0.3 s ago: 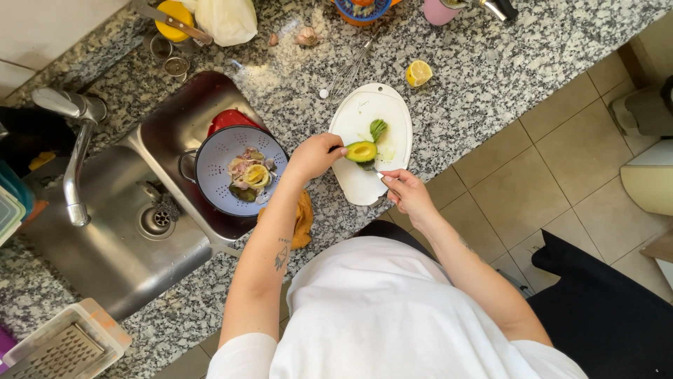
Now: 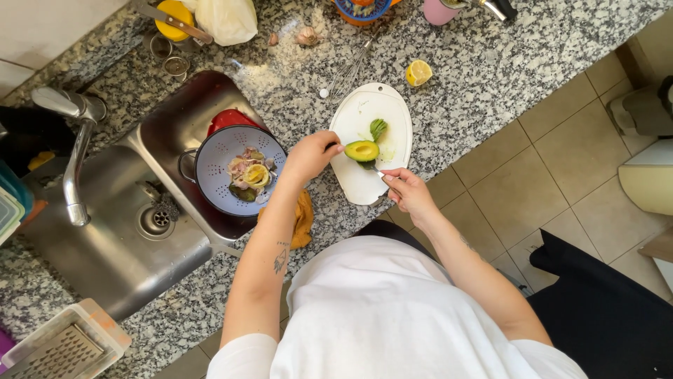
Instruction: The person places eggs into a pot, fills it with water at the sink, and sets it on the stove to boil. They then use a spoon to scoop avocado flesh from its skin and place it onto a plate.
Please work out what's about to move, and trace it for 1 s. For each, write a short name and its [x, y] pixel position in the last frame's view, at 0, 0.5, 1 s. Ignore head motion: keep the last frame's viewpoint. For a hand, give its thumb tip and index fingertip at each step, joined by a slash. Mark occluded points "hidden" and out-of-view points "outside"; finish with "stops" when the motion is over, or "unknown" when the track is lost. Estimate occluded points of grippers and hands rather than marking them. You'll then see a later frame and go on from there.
white-handled knife: [381, 174] [384, 167] [407, 153]
dark avocado skin: [331, 146] [259, 156] [259, 156]
left hand: [341, 147]/[340, 145] [357, 157]/[353, 122] [299, 226]/[288, 199]
right hand: [387, 177]/[382, 172] [390, 172]/[387, 164] [417, 175]/[415, 160]

